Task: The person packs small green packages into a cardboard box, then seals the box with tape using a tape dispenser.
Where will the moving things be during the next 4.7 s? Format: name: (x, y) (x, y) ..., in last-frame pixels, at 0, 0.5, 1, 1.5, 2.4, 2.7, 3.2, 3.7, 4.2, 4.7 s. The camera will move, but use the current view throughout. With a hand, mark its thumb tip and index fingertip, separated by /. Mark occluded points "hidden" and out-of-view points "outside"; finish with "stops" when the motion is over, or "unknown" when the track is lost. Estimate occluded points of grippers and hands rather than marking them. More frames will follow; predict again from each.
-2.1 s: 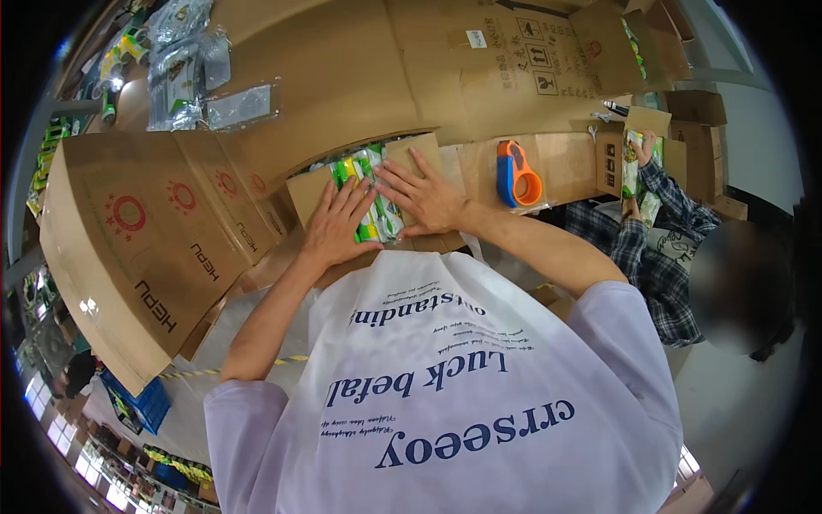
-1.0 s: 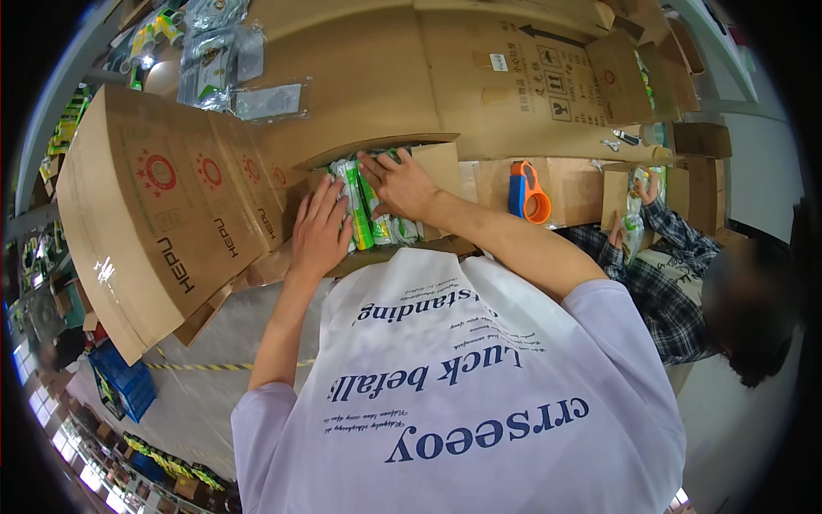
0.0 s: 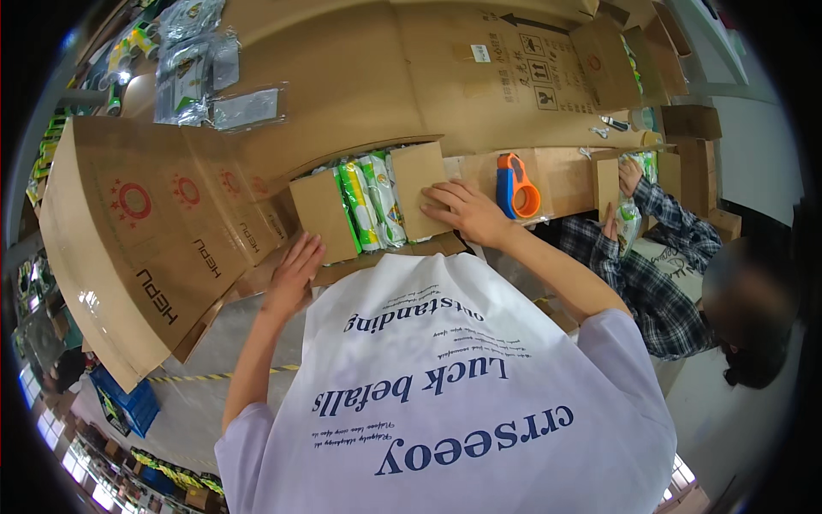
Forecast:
small cardboard box: (370, 203) (370, 204) (371, 199) (369, 203) (371, 218) (367, 233) (371, 218) (373, 219) (369, 210) (370, 197)
left hand: (315, 274)/(321, 249) (336, 237)/(304, 224) (397, 230)/(383, 199) (381, 278)/(374, 271) (333, 280)/(322, 263) (344, 274)/(315, 264) (349, 278)/(308, 260) (331, 265)/(322, 255) (321, 242)/(304, 240) (400, 229)/(408, 212)
right hand: (452, 227)/(427, 207) (411, 220)/(444, 171) (421, 225)/(444, 191) (442, 255)/(451, 241) (422, 247)/(441, 236) (426, 249)/(446, 247) (416, 249)/(445, 232) (412, 243)/(432, 217) (413, 228)/(445, 200) (413, 206)/(448, 163)

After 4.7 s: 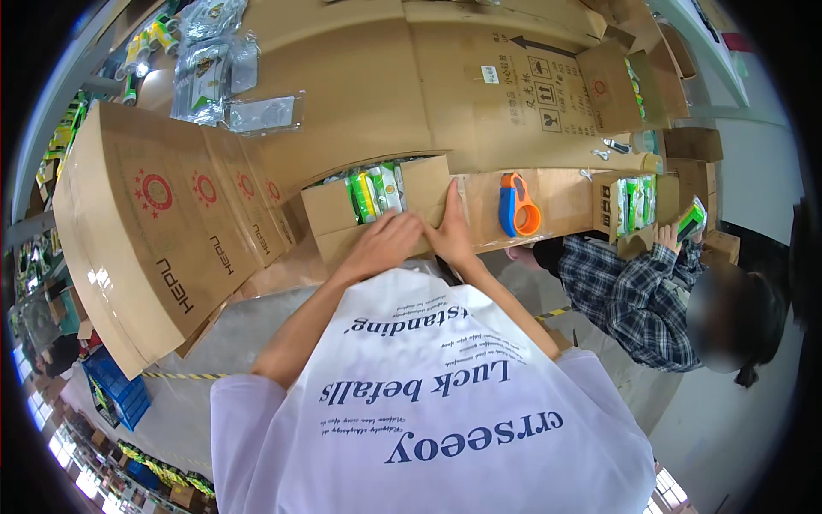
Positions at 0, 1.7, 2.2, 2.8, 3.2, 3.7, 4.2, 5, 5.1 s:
small cardboard box: (378, 209) (380, 211) (375, 211) (381, 219) stops
left hand: (405, 242)/(414, 225) (407, 250)/(431, 232) (391, 240)/(386, 225) (389, 242)/(373, 185) (388, 244)/(366, 185) (396, 243)/(367, 188) (385, 221)/(360, 194) (402, 211)/(387, 178) (401, 212)/(386, 180)
right hand: (419, 220)/(455, 180) (351, 196)/(347, 166) (359, 188)/(369, 156) (410, 197)/(423, 170) (403, 207)/(416, 176) (416, 203)/(413, 184) (415, 207)/(414, 186) (504, 204)/(516, 205) (502, 212)/(516, 214)

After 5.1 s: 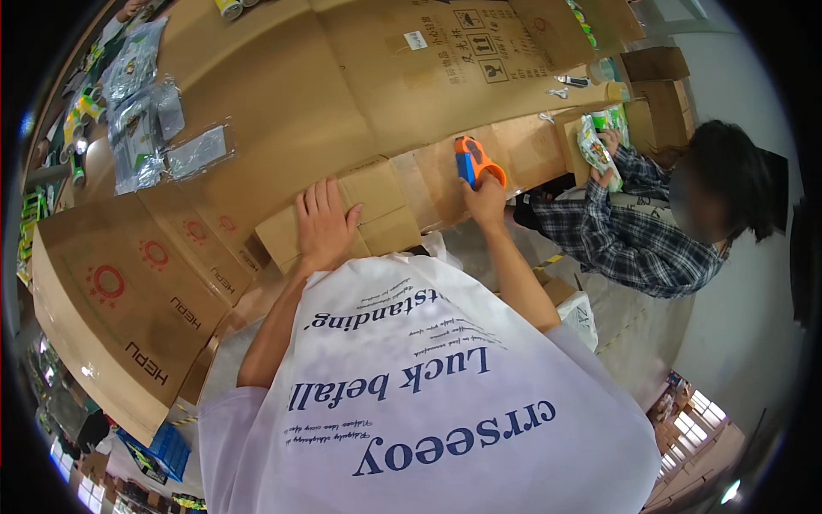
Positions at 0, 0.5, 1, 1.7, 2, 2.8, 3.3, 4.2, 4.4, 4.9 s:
orange and blue tape dispenser: (475, 163) (476, 155) (386, 200) (389, 199) (388, 197) (396, 221) (393, 217) (395, 218) (401, 219) (408, 227)
left hand: (357, 207)/(332, 179) (359, 206)/(333, 178) (345, 195)/(333, 172) (381, 181)/(374, 160) (379, 157)/(374, 157) (358, 141)/(349, 142) (370, 163)/(358, 161) (332, 161)/(325, 163) (341, 182)/(331, 178) (358, 200)/(350, 179)
right hand: (466, 178)/(482, 176) (465, 160)/(467, 156) (379, 217)/(374, 203) (380, 219)/(374, 209) (380, 221)/(376, 211) (395, 248)/(399, 252) (390, 245)/(397, 253) (394, 246)/(402, 252) (399, 247)/(403, 248) (407, 253)/(413, 258)

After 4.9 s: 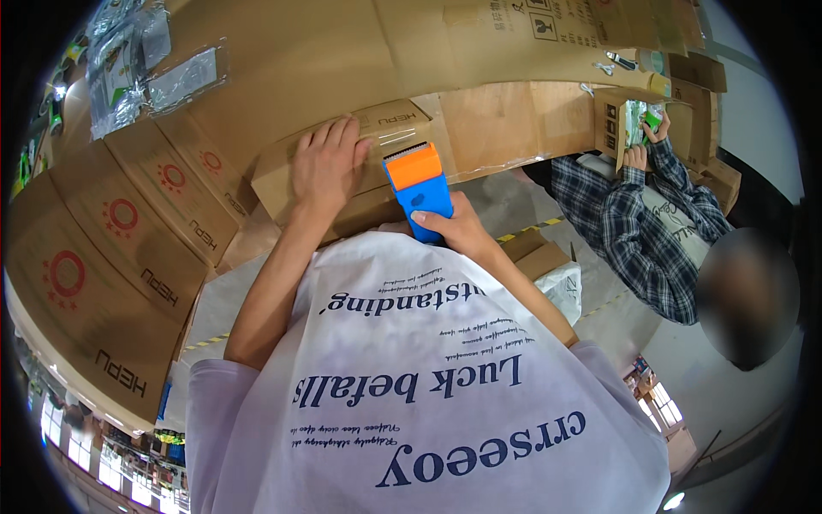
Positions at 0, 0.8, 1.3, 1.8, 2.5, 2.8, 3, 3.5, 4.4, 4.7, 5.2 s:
small cardboard box: (344, 177) (366, 192) (351, 206) (335, 205) (350, 186) (350, 190) (350, 183) (349, 191) (366, 141) (380, 123) (380, 122)
orange and blue tape dispenser: (420, 189) (431, 194) (416, 204) (383, 219) (410, 289) (408, 266) (397, 236) (452, 245) (471, 89) (481, 53) (416, 198)
left hand: (363, 143)/(356, 118) (388, 201)/(372, 137) (374, 209)/(370, 170) (361, 200)/(355, 169) (351, 173)/(344, 141) (349, 171)/(341, 142) (350, 166)/(345, 134) (356, 177)/(347, 144) (298, 161)/(297, 161) (317, 153)/(304, 149) (355, 241)/(320, 166)
right hand: (414, 215)/(418, 219) (428, 218)/(427, 221) (412, 225)/(409, 224) (378, 233)/(379, 225) (410, 298)/(405, 306) (409, 269)/(404, 282) (397, 222)/(389, 237) (450, 243)/(441, 249) (479, 83)/(458, 97) (480, 50)/(469, 62) (412, 246)/(443, 217)

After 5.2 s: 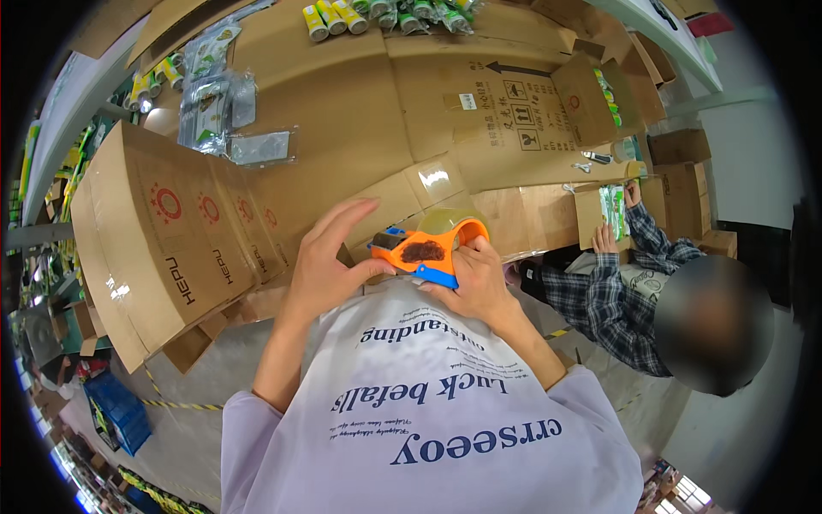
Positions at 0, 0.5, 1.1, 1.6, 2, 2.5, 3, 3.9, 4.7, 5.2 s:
small cardboard box: (406, 212) (406, 212) (406, 212) (406, 212) (406, 212) (406, 212) (401, 221) (408, 222) (402, 230) (400, 221)
orange and blue tape dispenser: (426, 252) (431, 277) (386, 266) (373, 260) (374, 259) (374, 261) (385, 268) (382, 261) (424, 330) (416, 309)
left hand: (383, 264)/(372, 204) (402, 287)/(400, 258) (368, 220)/(363, 221) (344, 187)/(333, 187) (353, 191)/(343, 186) (348, 192)/(341, 184) (355, 262)/(345, 229) (364, 255)/(358, 225) (359, 251)/(348, 228) (354, 236)/(344, 215)
right hand: (421, 288)/(445, 267) (429, 310)/(447, 289) (395, 269)/(394, 286) (376, 263)/(377, 281) (377, 258)/(378, 278) (377, 264)/(379, 282) (383, 277)/(404, 271) (384, 278)/(386, 288) (427, 344)/(427, 357) (417, 299)/(415, 317)

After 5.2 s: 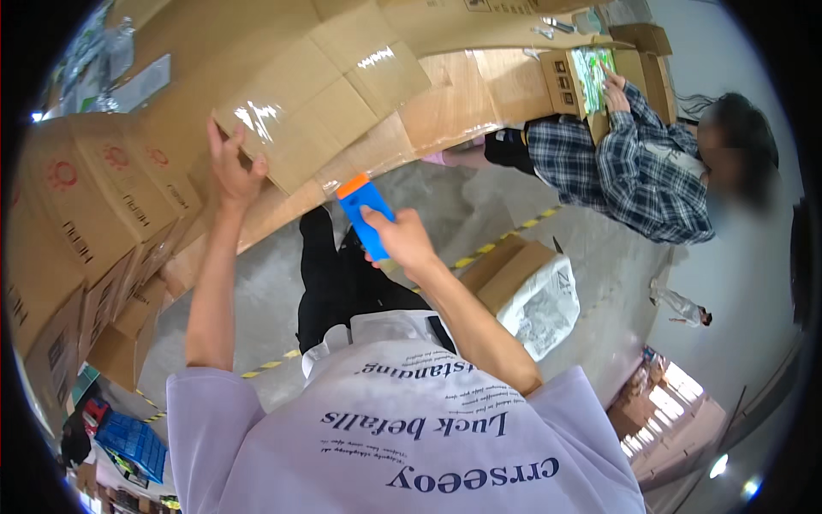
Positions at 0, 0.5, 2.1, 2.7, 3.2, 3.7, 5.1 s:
small cardboard box: (321, 100) (322, 87) (330, 124) (317, 108) (317, 108) (317, 108) (327, 124)
orange and blue tape dispenser: (367, 215) (434, 215) (451, 55) (413, 89) (403, 140) (372, 175) (338, 134)
left hand: (264, 138)/(242, 113) (326, 160)/(314, 114) (396, 66)/(380, 69) (185, 106)/(176, 96) (349, 176)/(326, 109) (297, 173)/(309, 160) (252, 120)/(227, 101)
right hand: (365, 199)/(369, 226) (439, 214)/(428, 235) (464, 50)/(459, 73) (446, 118)/(446, 96) (438, 170)/(453, 138) (409, 194)/(407, 178) (411, 69)/(379, 79)

